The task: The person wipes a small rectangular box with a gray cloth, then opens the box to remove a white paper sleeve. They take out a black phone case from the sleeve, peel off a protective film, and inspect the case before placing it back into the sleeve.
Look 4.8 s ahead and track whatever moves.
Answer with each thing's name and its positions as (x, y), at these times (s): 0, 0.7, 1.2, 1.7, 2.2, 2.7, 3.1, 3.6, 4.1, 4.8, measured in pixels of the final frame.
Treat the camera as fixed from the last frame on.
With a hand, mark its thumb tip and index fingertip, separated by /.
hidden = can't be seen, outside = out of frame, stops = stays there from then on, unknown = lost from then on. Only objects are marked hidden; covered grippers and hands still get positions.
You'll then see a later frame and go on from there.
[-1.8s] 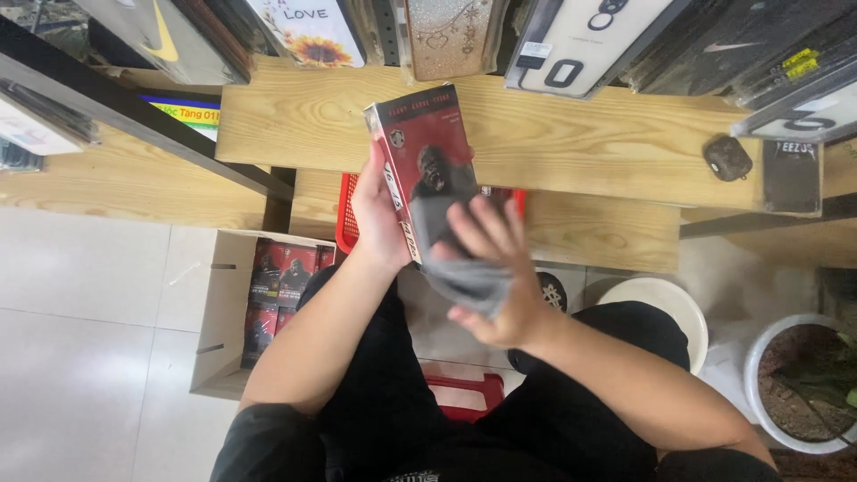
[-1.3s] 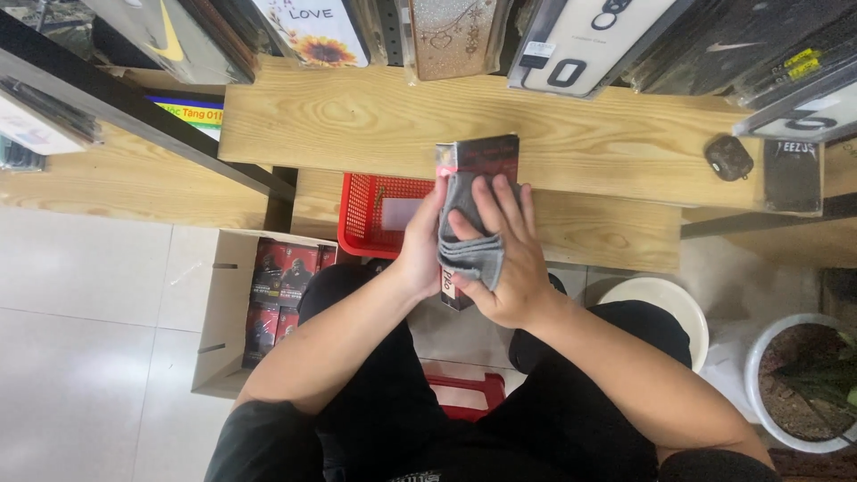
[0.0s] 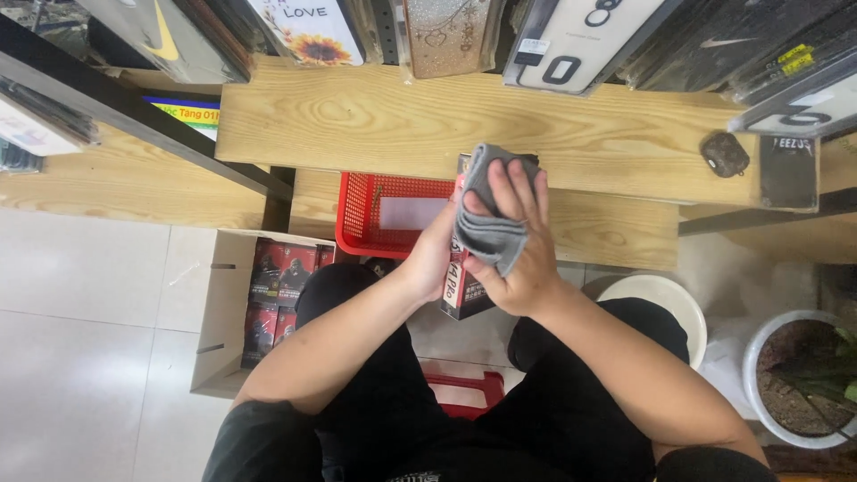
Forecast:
red and black tempered glass box: (487, 237) (488, 209) (445, 196) (472, 209) (488, 237) (487, 246) (440, 186) (494, 248) (509, 194) (473, 195)
gray cloth: (493, 208) (571, 175) (487, 268) (505, 246) (527, 234) (551, 212) (472, 301) (559, 202) (605, 184) (556, 218)
left hand: (469, 176)/(516, 172) (482, 195)/(480, 153) (429, 158)/(451, 152) (455, 164)/(476, 178) (491, 182)/(514, 187) (498, 191)/(517, 187) (422, 146)/(459, 155) (493, 203)/(505, 193) (502, 216)/(476, 185) (471, 184)/(453, 156)
right hand: (464, 263)/(468, 193) (598, 180)/(589, 161) (474, 330)/(459, 248) (492, 308)/(470, 228) (513, 292)/(488, 222) (531, 267)/(525, 189) (467, 372)/(435, 301) (547, 249)/(536, 171) (628, 205)/(605, 134) (569, 199)/(573, 176)

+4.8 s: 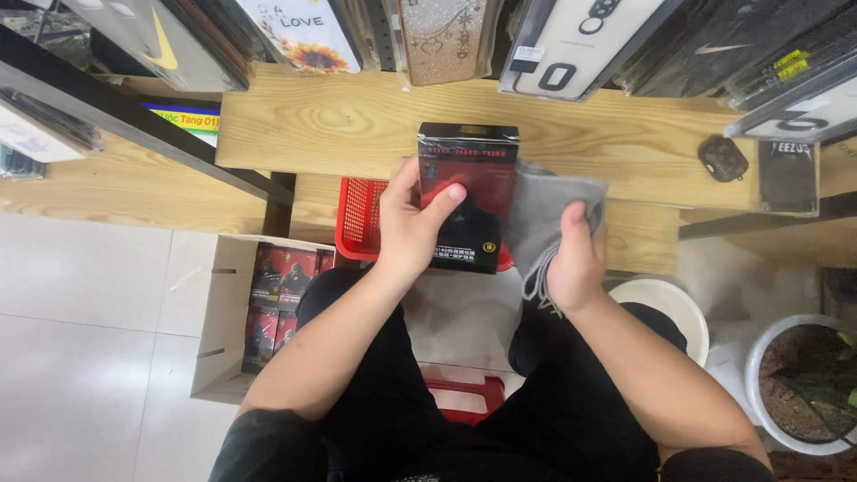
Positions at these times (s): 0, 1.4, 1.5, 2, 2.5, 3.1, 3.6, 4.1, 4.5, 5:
red and black tempered glass box: (467, 198) (481, 258) (487, 259) (455, 199) (484, 239) (481, 233) (379, 158) (454, 186) (468, 219) (449, 210)
gray cloth: (552, 221) (507, 205) (522, 193) (474, 251) (497, 208) (493, 209) (471, 248) (554, 188) (568, 176) (559, 192)
left hand: (465, 187)/(448, 159) (472, 192)/(512, 207) (489, 212)/(518, 233) (409, 142)/(468, 152) (468, 175)/(510, 196) (465, 168)/(505, 186) (314, 147)/(363, 122) (503, 221)/(481, 180) (460, 253)/(479, 240) (491, 233)/(473, 214)
right hand: (565, 202)/(569, 179) (464, 261)/(456, 201) (493, 227)/(492, 165) (451, 296)/(439, 252) (460, 258)/(452, 204) (456, 269)/(450, 206) (486, 268)/(465, 230) (558, 193)/(531, 166) (579, 188)/(557, 163) (550, 186)/(541, 167)

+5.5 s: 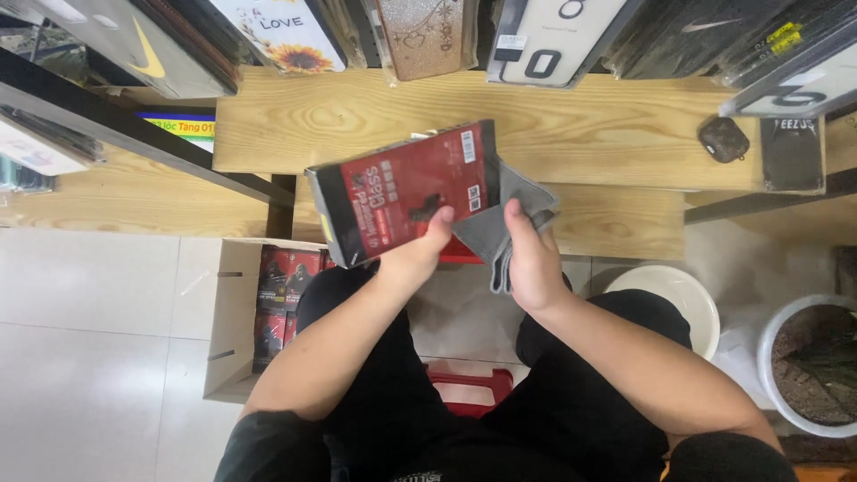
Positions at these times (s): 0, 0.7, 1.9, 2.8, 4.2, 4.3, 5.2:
red and black tempered glass box: (406, 190) (434, 180) (453, 205) (419, 168) (478, 186) (483, 186) (453, 204)
gray cloth: (512, 217) (548, 178) (551, 164) (602, 140) (602, 151) stops
left hand: (451, 203)/(425, 171) (450, 199)/(447, 165) (481, 231)/(466, 205) (451, 195)/(435, 172) (471, 227)/(439, 145) (472, 236)/(452, 143) (462, 243)/(481, 165)
right hand: (506, 195)/(504, 176) (529, 199)/(522, 170) (575, 151)/(547, 142) (623, 145)/(641, 138) (512, 186)/(505, 153) (508, 191)/(501, 156) (524, 203)/(523, 159)

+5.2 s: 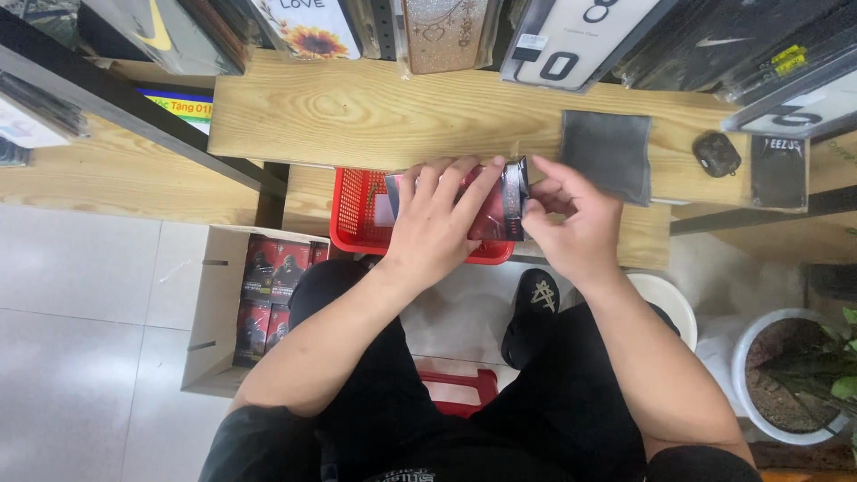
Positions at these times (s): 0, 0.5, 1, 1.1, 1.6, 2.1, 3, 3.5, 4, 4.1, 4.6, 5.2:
red and black tempered glass box: (462, 199) (495, 204) (491, 198) (490, 192) (481, 182) (472, 178) (508, 140) (453, 170) (405, 143) (397, 136) (375, 129) (371, 123)
stack of white paper sleeves: hidden (506, 203) (500, 194) (491, 188) (481, 178) (480, 169) hidden hidden (493, 171) (499, 160) (584, 131) (548, 153)
left hand: (467, 240)/(495, 162) (491, 244)/(506, 178) (490, 240)/(497, 162) (484, 234)/(490, 156) (473, 222)/(464, 132) (479, 219)/(440, 133) (465, 182)/(440, 142) (442, 168)/(414, 141) (329, 119)/(338, 123) (323, 114)/(334, 120) (312, 132)/(310, 136) (366, 163)/(353, 161)
right hand: (534, 203)/(537, 159) (555, 181)/(553, 140) (542, 187)/(531, 163) (523, 205)/(504, 185) (495, 231)/(502, 219) (480, 229)/(504, 211) (579, 143)/(606, 120) (521, 160)/(486, 166) (501, 162)/(494, 153) (525, 152)/(519, 146) (624, 121)/(624, 119) (586, 143)/(590, 139)

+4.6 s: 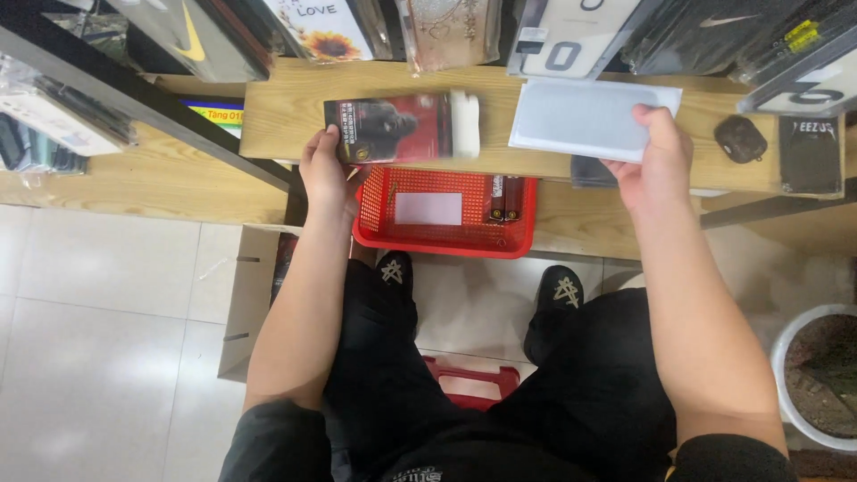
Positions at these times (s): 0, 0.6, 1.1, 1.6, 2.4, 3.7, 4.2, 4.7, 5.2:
stack of white paper sleeves: (593, 120) (558, 144) (535, 177) (514, 119) (495, 108) (493, 151) (498, 132) stops
left hand: (333, 132)/(331, 137) (384, 161)/(372, 160) (411, 166)/(384, 132) (507, 156)/(505, 114) (485, 146)/(481, 95) (492, 166)/(479, 144) (483, 149)/(472, 131) (481, 156)/(469, 130) (481, 159)/(472, 133)
right hand: (632, 108)/(635, 107) (594, 131)/(600, 128) (558, 164)/(570, 152) (505, 142)/(532, 91) (490, 140)/(515, 96) (504, 164)/(514, 155) (513, 131)/(517, 132) (508, 132)/(516, 133) (487, 147)/(527, 118)

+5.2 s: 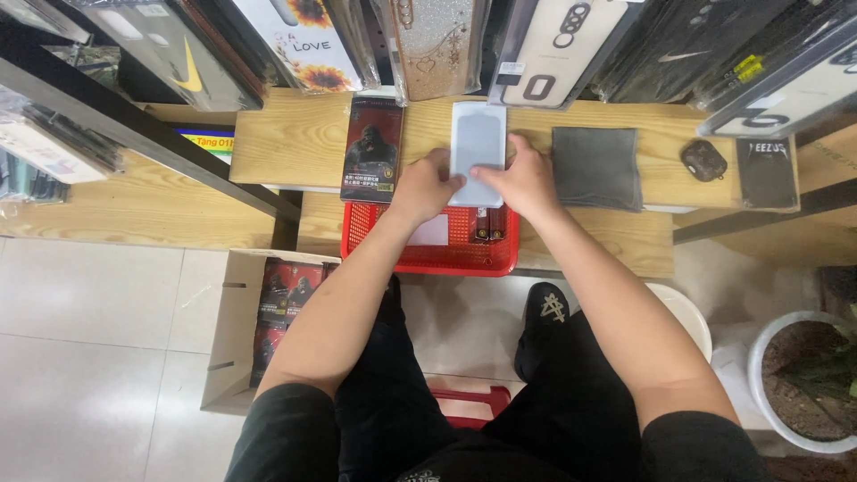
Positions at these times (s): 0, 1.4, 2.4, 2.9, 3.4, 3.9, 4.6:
single white paper sleeve: (477, 154) (467, 224) (455, 236) (457, 233) (462, 240) (470, 242) (491, 273)
black screen protector: hidden hidden (451, 156) (454, 150) (464, 160) (480, 165) (510, 195)
left hand: (466, 181)/(456, 157) (454, 169)/(500, 181) (454, 205)/(480, 212) (440, 199)/(478, 195) (448, 204)/(496, 209) (455, 218)/(501, 211) (479, 235)/(526, 246)
right hand: (472, 169)/(508, 142) (465, 254)/(468, 266) (466, 261)/(473, 263) (574, 445)/(533, 473) (566, 442)/(549, 457) (646, 372)/(629, 400) (559, 206)/(547, 165)

